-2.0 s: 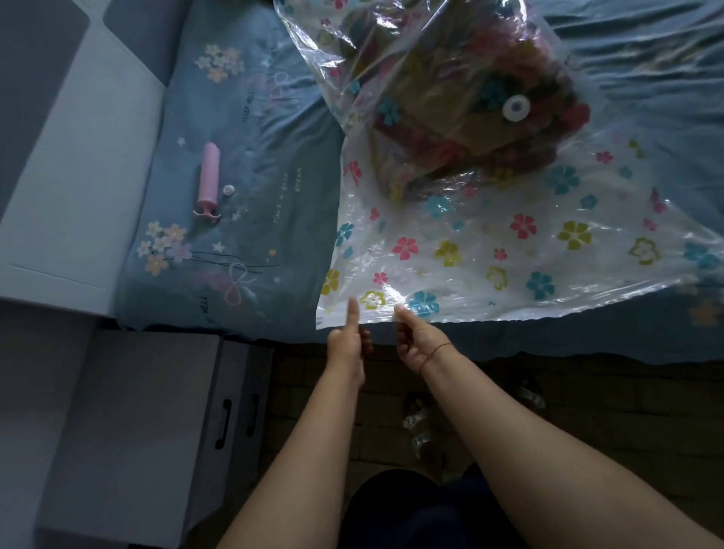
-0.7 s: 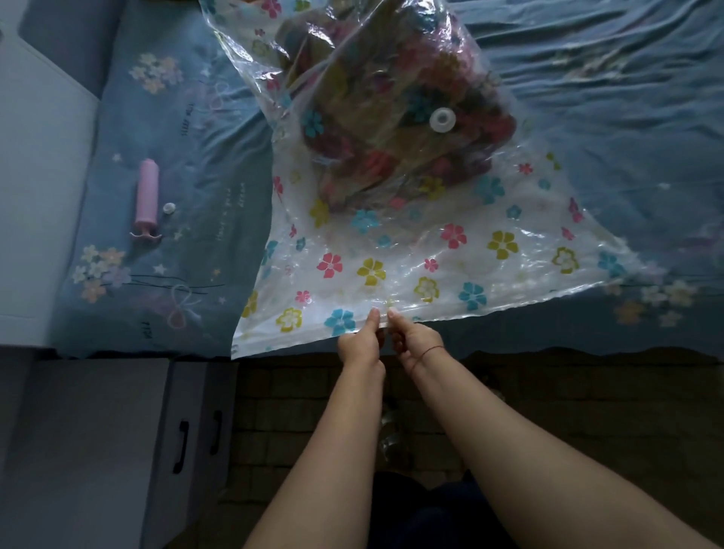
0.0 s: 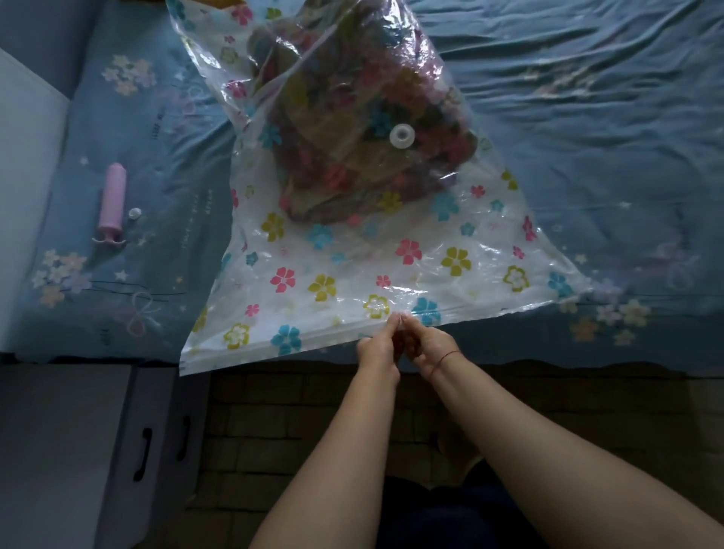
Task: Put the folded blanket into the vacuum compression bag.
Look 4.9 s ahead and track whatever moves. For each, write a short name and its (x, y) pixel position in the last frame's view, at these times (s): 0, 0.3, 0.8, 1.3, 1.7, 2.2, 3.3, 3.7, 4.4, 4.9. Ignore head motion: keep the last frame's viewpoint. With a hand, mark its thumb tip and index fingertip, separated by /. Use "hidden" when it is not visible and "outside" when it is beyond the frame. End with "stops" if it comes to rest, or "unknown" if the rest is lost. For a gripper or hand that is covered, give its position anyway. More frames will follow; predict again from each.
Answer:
clear floral vacuum bag: (356, 201) (354, 205) (341, 204) (338, 205) (340, 207) (335, 210) (328, 210) (325, 209) (330, 210) (349, 211)
left hand: (400, 312)/(391, 324) (406, 315)/(397, 320) (422, 295)/(420, 315) (484, 287)/(473, 302) (484, 275)/(471, 291) (488, 280)/(477, 295) (571, 264)/(568, 276) (564, 265)/(560, 278) (531, 267)/(529, 288) (404, 313)/(413, 321)
right hand: (401, 316)/(404, 322) (426, 308)/(432, 318) (475, 295)/(480, 305) (484, 290)/(497, 303) (498, 277)/(510, 284) (507, 276)/(518, 289) (565, 269)/(570, 272) (569, 267)/(572, 278) (574, 273)/(573, 281) (553, 290)/(558, 293)

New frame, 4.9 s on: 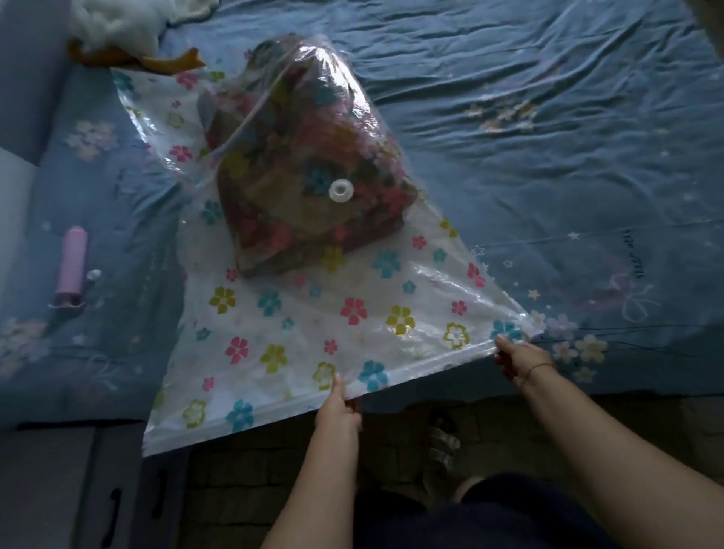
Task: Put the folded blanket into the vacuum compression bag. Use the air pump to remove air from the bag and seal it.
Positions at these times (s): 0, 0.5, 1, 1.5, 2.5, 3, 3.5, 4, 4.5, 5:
clear floral vacuum bag: (308, 255) (311, 250) (314, 231) stops
pink hand air pump: (72, 267) (72, 267) (72, 267) (72, 267) (45, 272) (20, 267) (269, 221) (341, 194) (366, 171) (357, 179)
left hand: (345, 370)/(353, 380) (293, 396)/(304, 404) (241, 360)/(257, 368) (75, 316)/(76, 322) (26, 310)/(33, 310) outside (249, 213)/(288, 231) (332, 186)/(350, 203) (356, 166)/(379, 180) (355, 178)/(376, 177)
right hand: (496, 337)/(500, 341) (480, 339)/(479, 354) (302, 342)/(310, 346) (102, 295)/(118, 291) (62, 300)/(80, 286) (8, 285)/(19, 259) (228, 235)/(243, 197) (352, 178)/(356, 171) (369, 163)/(368, 146) (366, 168)/(365, 152)

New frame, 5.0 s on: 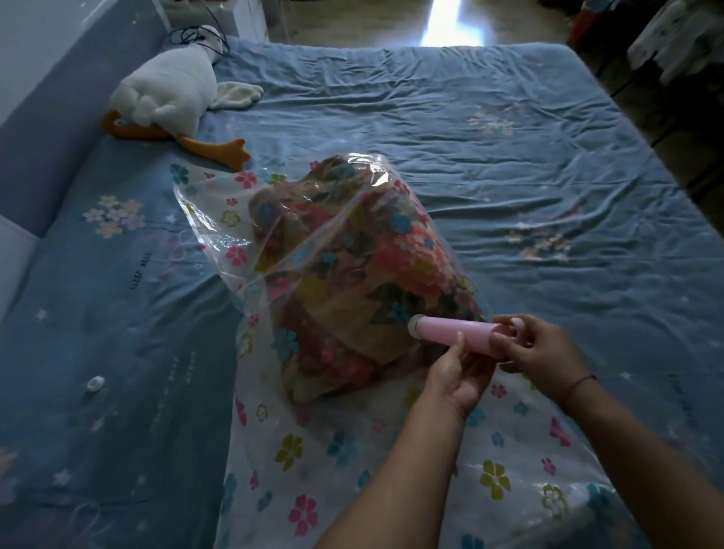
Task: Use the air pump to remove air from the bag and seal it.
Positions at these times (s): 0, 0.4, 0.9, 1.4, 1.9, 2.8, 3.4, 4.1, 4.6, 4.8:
pink hand air pump: (464, 334) (439, 326) (472, 350) (464, 358) (435, 348) (439, 360) (439, 356) (476, 296) (495, 313) (510, 317)
left hand: (464, 334)/(491, 339) (437, 330)/(465, 326) (466, 336)/(505, 351) (459, 354)/(494, 368) (421, 342)/(452, 347) (434, 337)/(454, 364) (428, 338)/(452, 358) (503, 308)/(484, 276) (501, 323)/(486, 291) (503, 333)/(486, 304)
right hand: (491, 336)/(490, 319) (455, 314)/(454, 308) (481, 369)/(508, 360) (477, 389)/(500, 379) (443, 381)/(452, 354) (453, 353)/(432, 380) (446, 356)/(454, 362) (474, 286)/(481, 278) (518, 293)/(507, 307) (630, 280)/(573, 290)

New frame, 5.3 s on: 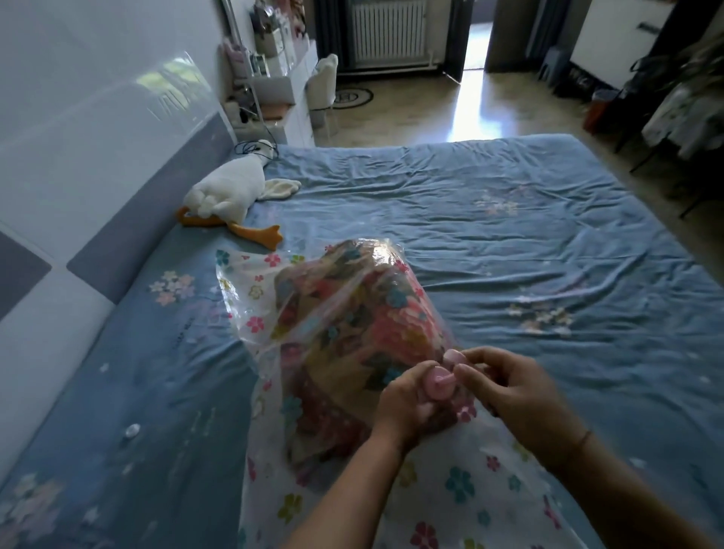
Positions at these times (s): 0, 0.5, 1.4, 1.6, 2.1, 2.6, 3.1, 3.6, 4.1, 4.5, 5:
pink hand air pump: (439, 383) (431, 374) (432, 364) (429, 367) (433, 358) (432, 362) (435, 356) (432, 359) (431, 368) stops
left hand: (459, 396)/(450, 368) (445, 391)/(439, 364) (442, 384)/(435, 355) (441, 385)/(432, 355) (442, 379)/(433, 352) (444, 384)/(436, 357) (445, 381)/(438, 355) (444, 383)/(436, 357) (442, 390)/(436, 364) (440, 396)/(435, 369) (449, 386)/(431, 360)
right hand: (453, 366)/(447, 360) (454, 341)/(444, 337) (432, 330)/(428, 338) (424, 339)/(422, 344) (443, 311)/(436, 312) (441, 318)/(433, 321) (446, 306)/(439, 307) (445, 309)/(440, 309) (449, 323)/(442, 319) (456, 332)/(444, 325) (450, 337)/(438, 336)

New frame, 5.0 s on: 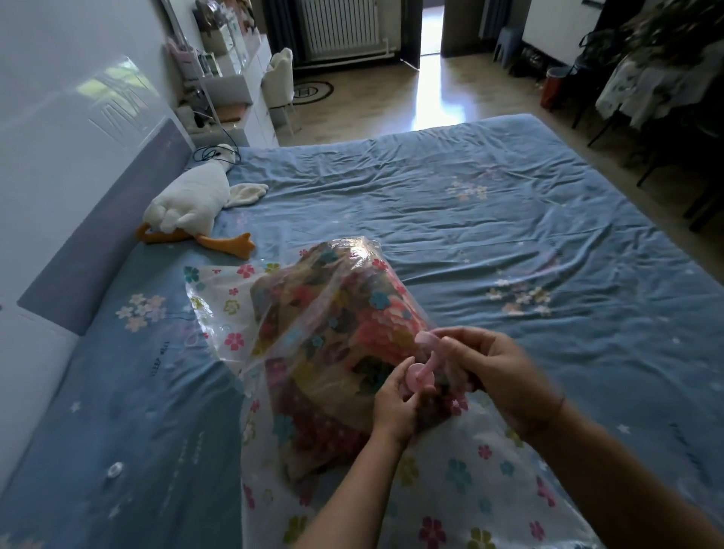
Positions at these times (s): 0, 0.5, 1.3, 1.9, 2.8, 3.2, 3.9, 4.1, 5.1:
pink hand air pump: (420, 377) (421, 362) (417, 366) (418, 379) (412, 385) (412, 381) stops
right hand: (434, 345)/(422, 343) (436, 327)/(424, 323) (423, 333)/(420, 321) (419, 365)/(419, 349) (412, 368)/(412, 362) (412, 366)/(411, 362) (420, 354)/(424, 342) (411, 364)/(416, 358) (423, 336)/(425, 324)

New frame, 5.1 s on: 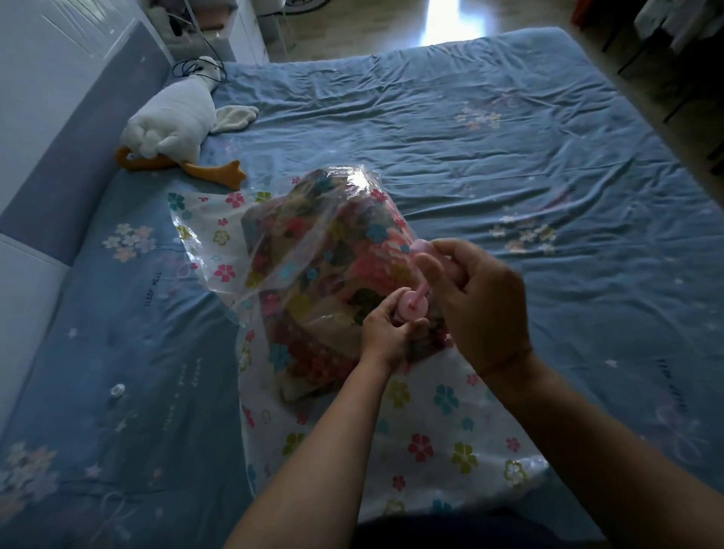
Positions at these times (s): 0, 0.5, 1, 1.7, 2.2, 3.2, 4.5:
right hand: (422, 253)/(425, 242) (417, 257)/(421, 253) (409, 292)/(411, 288) (423, 260)/(424, 249) (409, 271)/(412, 266) (420, 269)/(418, 261) (418, 276)/(417, 266)

